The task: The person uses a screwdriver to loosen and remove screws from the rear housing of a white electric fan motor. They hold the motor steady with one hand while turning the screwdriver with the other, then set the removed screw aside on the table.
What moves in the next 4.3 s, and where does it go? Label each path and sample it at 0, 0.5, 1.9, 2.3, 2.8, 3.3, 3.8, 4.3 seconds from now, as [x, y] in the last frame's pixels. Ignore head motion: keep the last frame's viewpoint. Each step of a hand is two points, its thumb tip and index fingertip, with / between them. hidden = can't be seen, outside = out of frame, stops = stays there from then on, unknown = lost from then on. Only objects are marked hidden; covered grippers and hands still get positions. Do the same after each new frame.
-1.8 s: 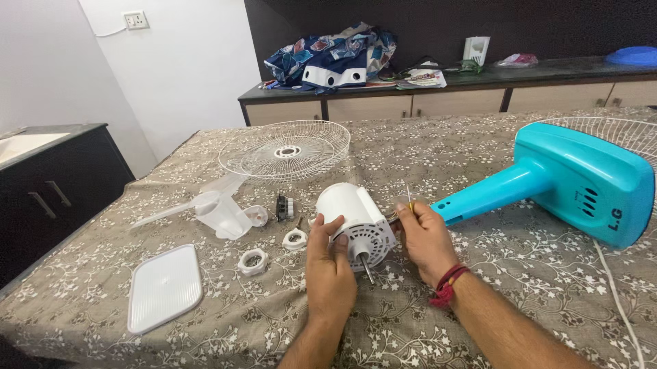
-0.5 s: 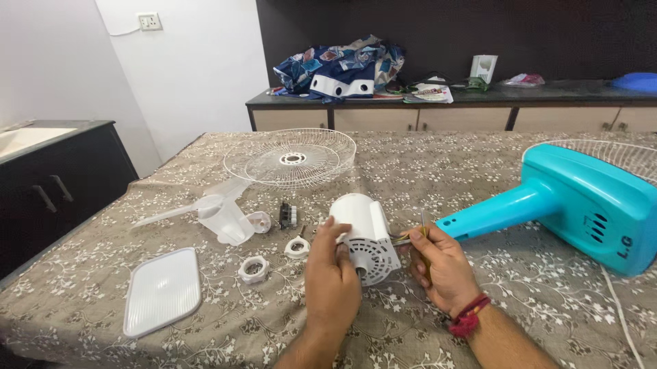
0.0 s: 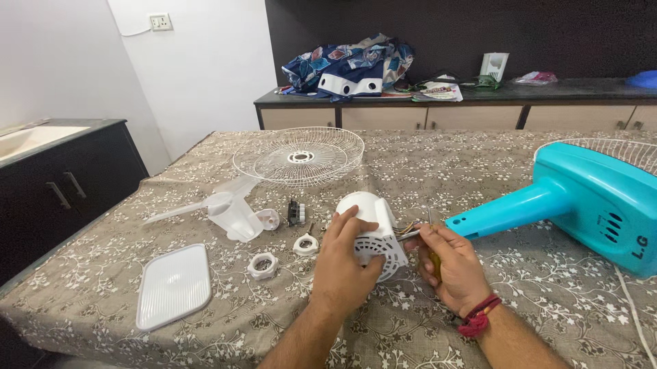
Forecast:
yellow-handled screwdriver: [434, 251] [433, 227] [397, 274] [405, 291] [395, 271] [406, 285] [397, 275] [395, 274]
left hand: [378, 260]/[372, 228] [369, 259]/[374, 227] [387, 277]/[380, 227] [384, 275]/[382, 225] [378, 264]/[377, 226] [367, 246]/[381, 227] [370, 237]/[374, 223] [373, 238]/[375, 224]
right hand: [427, 230]/[416, 234] [439, 236]/[424, 248] [398, 280]/[403, 280] [399, 272]/[399, 280] [395, 277]/[402, 283] [403, 271]/[388, 275] [393, 280]/[400, 270] [394, 270]/[395, 268]

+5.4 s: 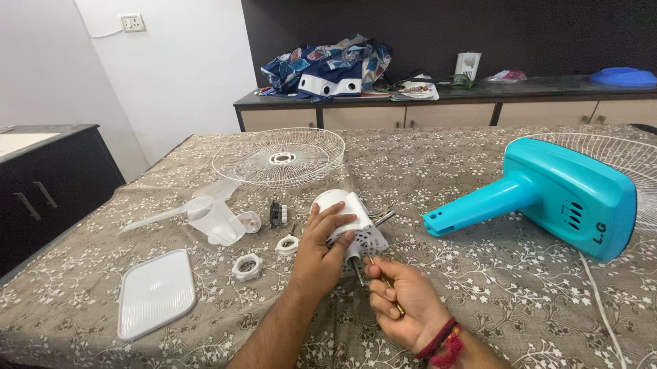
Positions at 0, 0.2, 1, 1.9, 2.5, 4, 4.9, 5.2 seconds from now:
white fan motor: [347, 221] [348, 220] [345, 220] [339, 224] [341, 228] [362, 227] [351, 227] [352, 225]
yellow-handled screwdriver: [386, 280] [388, 278] [381, 276] [383, 275] [384, 200] [422, 239] [410, 244] [414, 241]
left hand: [352, 233]/[354, 220] [351, 234]/[353, 220] [345, 233]/[347, 219] [335, 235]/[339, 220] [333, 237]/[340, 222] [341, 253]/[334, 217] [322, 245]/[314, 241] [349, 260]/[355, 272]
right hand: [378, 259]/[370, 264] [380, 256]/[370, 262] [373, 254]/[364, 257] [371, 249]/[372, 265] [369, 203]/[370, 217] [409, 228]/[402, 232] [393, 237]/[388, 242] [396, 235]/[391, 241]

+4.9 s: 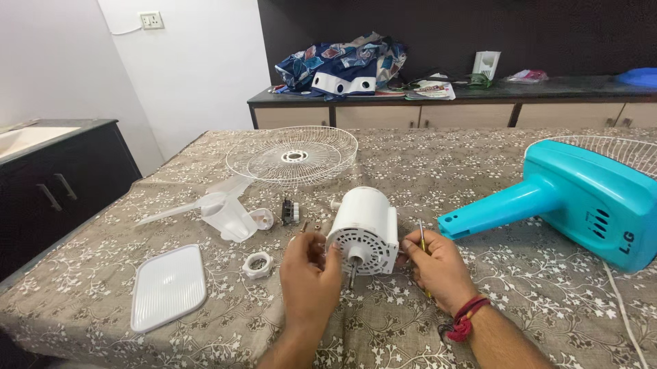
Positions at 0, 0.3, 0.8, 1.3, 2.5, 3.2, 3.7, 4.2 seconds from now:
yellow-handled screwdriver: [423, 248] [427, 245] [426, 244] [435, 240] [432, 244] [427, 247] [429, 253] [437, 248]
left hand: [334, 246]/[326, 242] [361, 263]/[366, 275] [354, 260]/[360, 281] [322, 261]/[316, 256] [332, 245]/[338, 221] [361, 260]/[341, 218] [361, 256]/[342, 215] [339, 239]/[340, 242]
right hand: [405, 241]/[401, 246] [409, 239]/[404, 245] [405, 238]/[401, 247] [415, 233]/[414, 232] [411, 239]/[400, 252] [410, 257]/[401, 265] [406, 256]/[402, 268] [415, 256]/[407, 256]

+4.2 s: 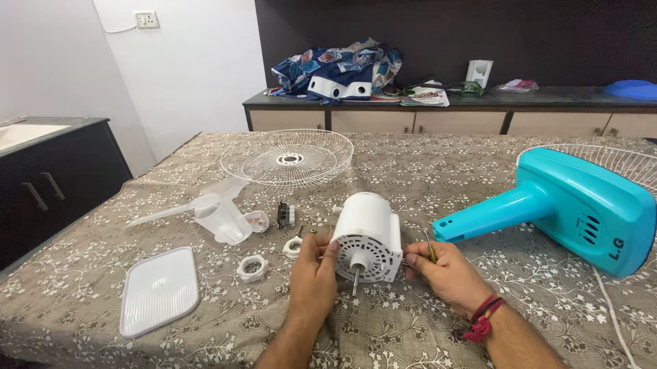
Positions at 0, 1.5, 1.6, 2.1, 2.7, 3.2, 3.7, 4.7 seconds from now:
white fan motor: [366, 235] [381, 231] [380, 229] [356, 233] stops
yellow-handled screwdriver: [431, 251] [400, 282] [405, 277] [386, 289] [381, 286] [378, 285] [372, 279] [367, 266]
left hand: [334, 242]/[335, 244] [375, 277]/[371, 228] [373, 276]/[368, 227] [350, 267]/[326, 213] [354, 266]/[340, 225] [355, 263]/[342, 225] [351, 270]/[341, 224] [355, 272]/[338, 224]
right hand: [409, 259]/[402, 259] [404, 293]/[398, 283] [403, 287]/[402, 278] [390, 305]/[390, 295] [373, 294]/[385, 285] [374, 294]/[381, 283] [370, 292]/[379, 296] [366, 272]/[363, 293]

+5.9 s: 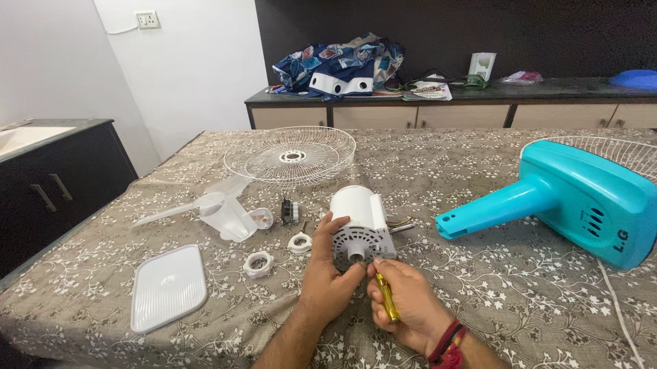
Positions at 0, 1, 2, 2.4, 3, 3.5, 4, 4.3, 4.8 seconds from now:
white fan motor: [360, 224] [380, 225] stops
yellow-handled screwdriver: [384, 289] [440, 248] [441, 250] [439, 248] [440, 251] [417, 269] [415, 275] [414, 279] [415, 271]
small metal screw: hidden hidden hidden hidden [283, 246] [366, 251] [383, 258] stops
left hand: [358, 266]/[346, 216] [331, 254]/[335, 242] [264, 256]/[254, 259] [261, 256]/[252, 255] [280, 248]/[280, 248] [366, 253]/[365, 253] [380, 260]/[380, 260] [380, 260]/[374, 260] [373, 259]/[375, 256]
right hand: [382, 262]/[374, 276] [425, 249]/[423, 240] [424, 252]/[426, 241] [422, 252]/[426, 241] [422, 257]/[425, 245] [396, 263]/[400, 255] [390, 266]/[386, 252] [389, 267]/[387, 252] [394, 264]/[391, 254]

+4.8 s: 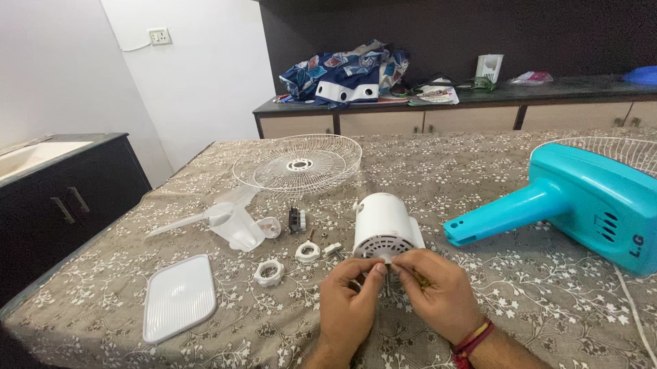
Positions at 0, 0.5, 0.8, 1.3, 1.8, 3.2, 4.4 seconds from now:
white fan motor: [385, 227] [382, 236] [374, 237] [378, 238] [379, 237] [379, 241] [388, 237]
yellow-handled screwdriver: [422, 280] [447, 262] [441, 274] [450, 260] [446, 253] [458, 255] [454, 254]
small metal screw: [389, 265] [414, 254] [405, 270] [416, 251] [420, 253] [424, 258] hidden
left hand: [379, 268]/[382, 266] [370, 252]/[364, 227] [356, 251]/[349, 229] [356, 255]/[353, 235] [350, 253]/[352, 238] [352, 251]/[356, 229] [360, 252]/[361, 226]
right hand: [400, 273]/[398, 263] [419, 259]/[418, 257] [412, 275]/[408, 272] [425, 255]/[420, 249] [435, 254]/[429, 249] [435, 259]/[431, 259] [434, 258]/[432, 261]

